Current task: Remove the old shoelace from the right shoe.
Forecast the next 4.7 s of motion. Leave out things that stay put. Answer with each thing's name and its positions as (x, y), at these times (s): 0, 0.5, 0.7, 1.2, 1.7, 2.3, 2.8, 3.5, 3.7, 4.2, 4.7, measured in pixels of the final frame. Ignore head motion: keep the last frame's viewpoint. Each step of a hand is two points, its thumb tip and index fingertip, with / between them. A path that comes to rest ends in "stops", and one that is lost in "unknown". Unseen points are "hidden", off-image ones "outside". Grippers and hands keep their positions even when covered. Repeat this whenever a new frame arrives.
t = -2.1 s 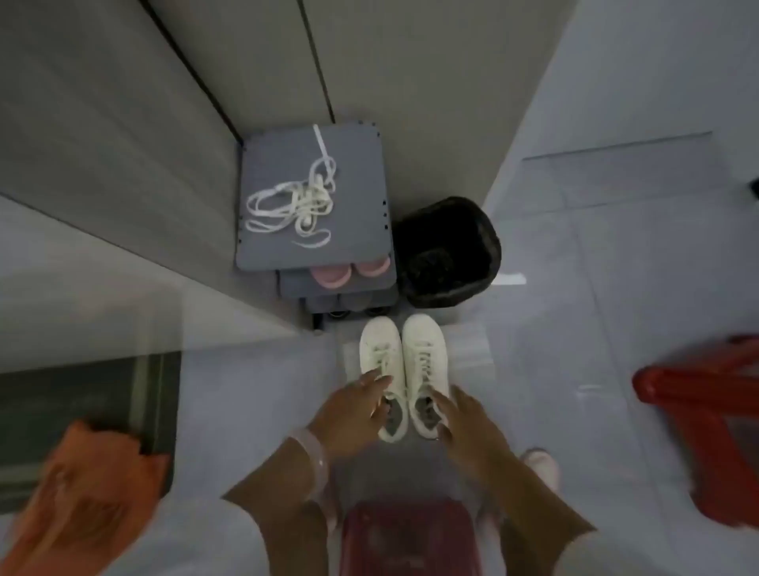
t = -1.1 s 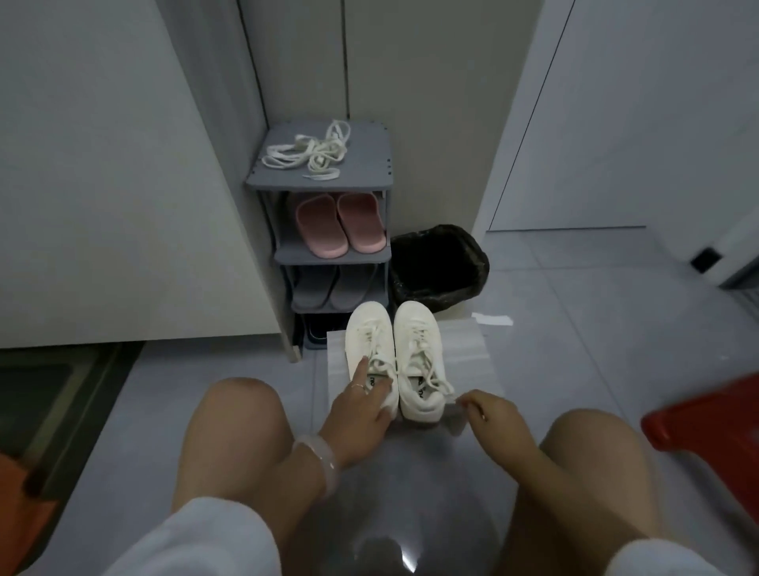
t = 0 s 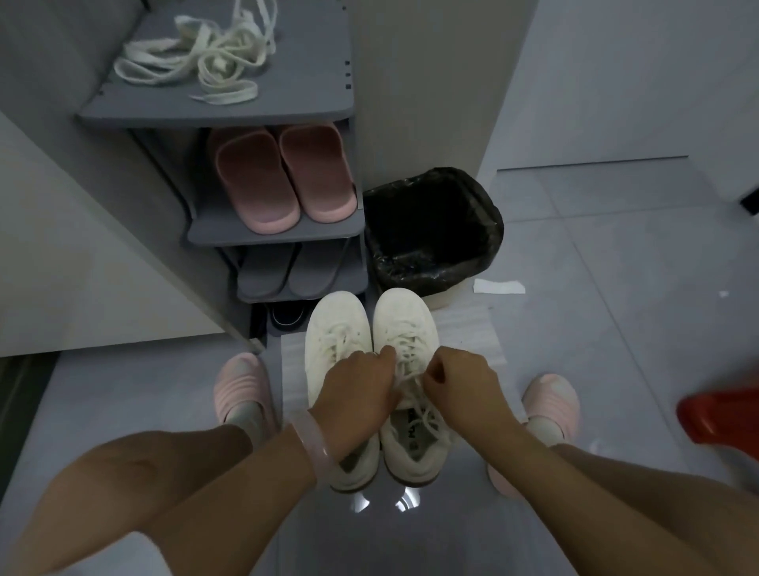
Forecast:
white shoelace: (412, 371) (410, 368) (409, 370) (409, 369) (418, 363) (430, 362) (423, 361) (420, 363) (420, 359) (412, 354) (408, 355)
left hand: (405, 373)/(389, 360) (404, 373)/(390, 364) (404, 372)/(390, 369) (394, 380)/(386, 375) (392, 382)/(387, 382) (396, 372)/(383, 386) (400, 368)/(386, 381) (404, 352)/(397, 361) (403, 333)/(397, 340) (389, 320)/(386, 319) (349, 307)/(360, 305)
right hand: (425, 369)/(436, 383) (414, 373)/(421, 374) (416, 365)/(413, 379) (417, 360)/(422, 366) (444, 352)/(449, 334) (488, 331)/(492, 326) (464, 374)/(452, 363) (420, 384)/(438, 374) (419, 385)/(436, 376) (419, 386)/(436, 376) (425, 389)/(440, 380)

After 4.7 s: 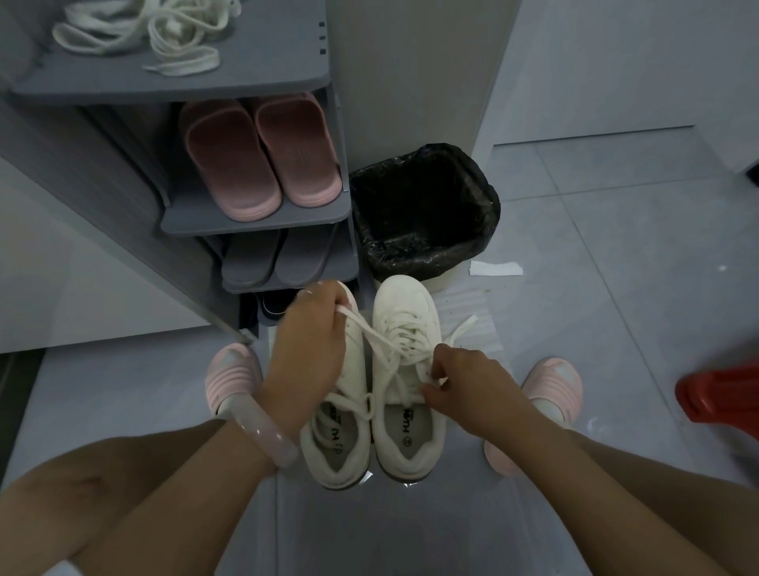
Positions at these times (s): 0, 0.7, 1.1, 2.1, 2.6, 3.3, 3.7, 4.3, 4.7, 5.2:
white shoelace: (398, 348) (401, 344) (405, 339) (407, 339) (409, 341) (414, 336) (409, 336) (413, 337) stops
left hand: (334, 299)/(346, 296) (332, 287)/(344, 284) (374, 345)/(383, 319) (399, 371)/(411, 348) (398, 372)/(414, 351) (392, 373)/(411, 352) (396, 372)/(414, 353) (394, 372)/(415, 352) (399, 341)/(395, 342) (392, 326)/(391, 334)
right hand: (417, 382)/(433, 371) (425, 414)/(409, 350) (435, 356)/(423, 330) (423, 338)/(426, 336) (414, 348)/(433, 359) (447, 323)/(444, 326) (423, 351)/(427, 359) (429, 342)/(436, 354) (411, 386)/(424, 342) (421, 395)/(419, 340)

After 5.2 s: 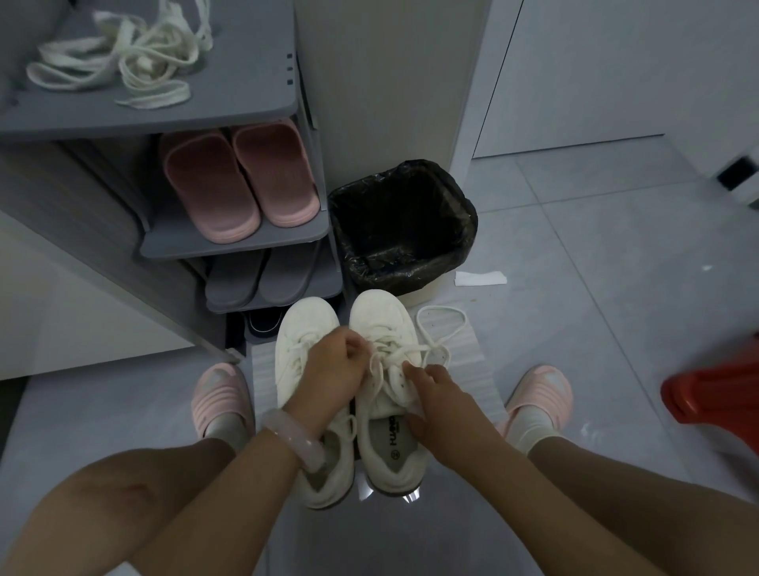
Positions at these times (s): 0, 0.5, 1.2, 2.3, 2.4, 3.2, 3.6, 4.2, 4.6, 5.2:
white shoelace: (396, 353) (394, 350) (393, 353) (388, 350) (382, 350) (375, 347) (375, 340) (394, 344) stops
left hand: (371, 341)/(370, 349) (368, 344)/(364, 342) (372, 354)/(363, 367) (359, 345)/(357, 356) (320, 306)/(323, 316) (361, 355)/(365, 332) (367, 381)/(374, 349) (372, 385)/(379, 351) (391, 377)/(402, 347) (388, 376)/(397, 348)
right hand: (402, 409)/(399, 354) (403, 410)/(400, 356) (403, 412)/(401, 357) (403, 414)/(404, 361) (403, 413)/(403, 363) (395, 352)/(399, 350) (390, 343)/(392, 350) (416, 335)/(413, 330) (404, 354)/(407, 358) (401, 357)/(408, 362)

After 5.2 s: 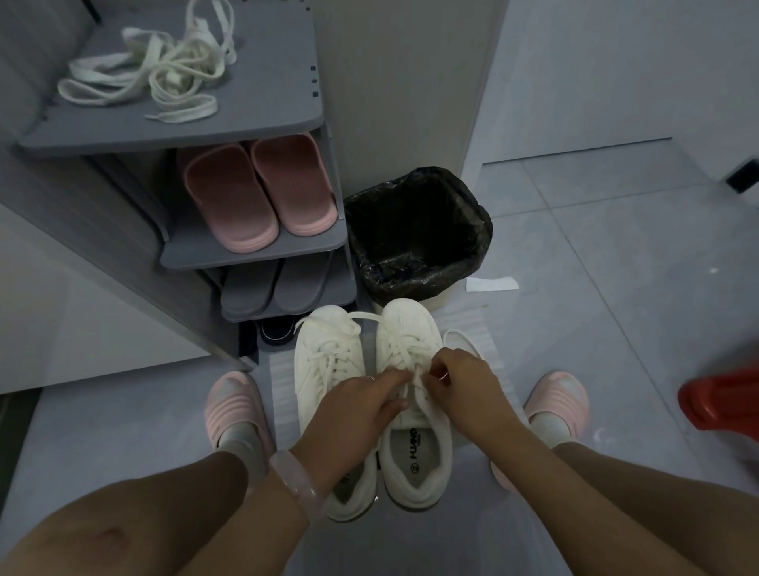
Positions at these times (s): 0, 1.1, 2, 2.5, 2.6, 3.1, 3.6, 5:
white shoelace: (415, 357) (415, 357) (419, 355) (450, 341) (435, 354) (431, 349) (427, 354) (417, 356)
left hand: (412, 386)/(419, 358) (412, 390)/(418, 363) (415, 390)/(420, 362) (410, 374)/(413, 348) (401, 363)/(403, 350) (393, 350)/(396, 355) (397, 361)/(397, 370) (359, 310)/(368, 309)
right hand: (422, 366)/(429, 371) (428, 368)/(446, 381) (427, 364)/(432, 372) (537, 280)/(531, 280) (471, 335)/(465, 337) (410, 400)/(393, 344) (415, 399)/(399, 366) (416, 396)/(400, 370)

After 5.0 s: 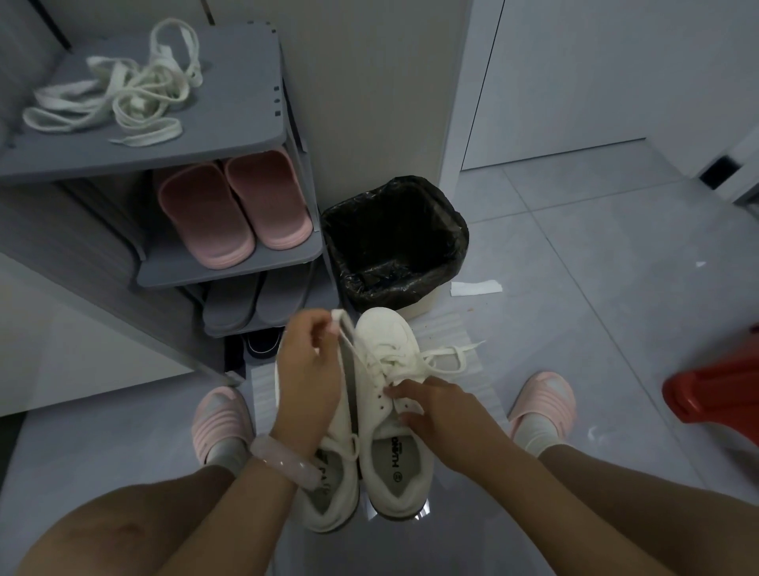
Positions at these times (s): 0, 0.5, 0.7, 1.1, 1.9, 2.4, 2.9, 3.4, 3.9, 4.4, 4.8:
left hand: (332, 320)/(340, 319) (339, 328)/(348, 331) (384, 365)/(377, 357) (365, 349)/(370, 358) (383, 402)/(396, 367) (384, 402)/(401, 372) (387, 402)/(399, 367) (385, 404)/(397, 372) stops
right hand: (393, 403)/(377, 377) (393, 403)/(378, 378) (393, 404)/(379, 381) (392, 403)/(377, 378) (398, 366)/(409, 379) (401, 366)/(391, 356) (400, 358)/(395, 357) (399, 348)/(395, 347) (398, 333)/(396, 339) (404, 359)/(405, 367) (398, 366)/(404, 357)

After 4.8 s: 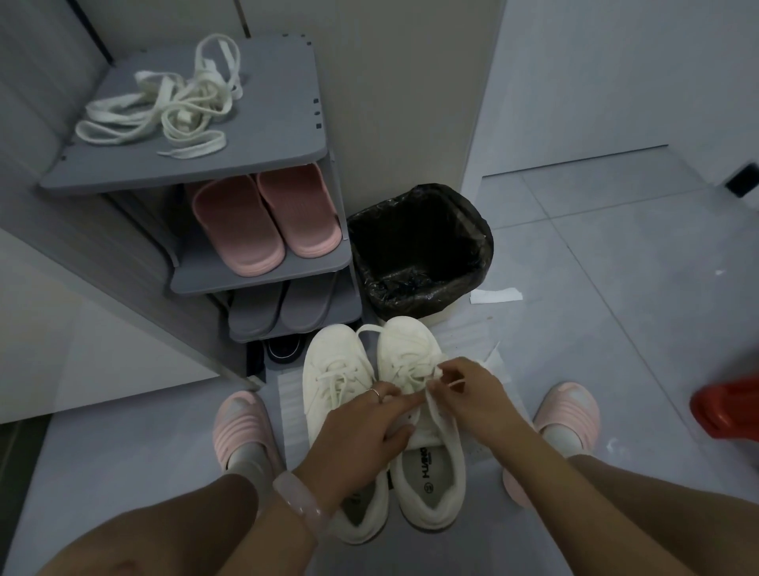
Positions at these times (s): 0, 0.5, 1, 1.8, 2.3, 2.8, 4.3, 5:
white shoelace: (422, 372) (439, 357) (421, 366) (423, 369) (460, 338) (449, 366) (444, 370) (438, 372)
left hand: (415, 419)/(430, 382) (413, 420)/(425, 385) (415, 421)/(428, 388) (411, 418)/(425, 380) (410, 406)/(426, 377) (399, 371)/(402, 373) (385, 379)/(400, 379) (393, 364)/(384, 375)
right hand: (428, 376)/(433, 367) (478, 312)/(485, 297) (438, 348)/(430, 360) (437, 366)/(433, 376) (562, 262)/(558, 269) (417, 460)/(413, 383) (413, 453)/(396, 395) (412, 447)/(398, 398)

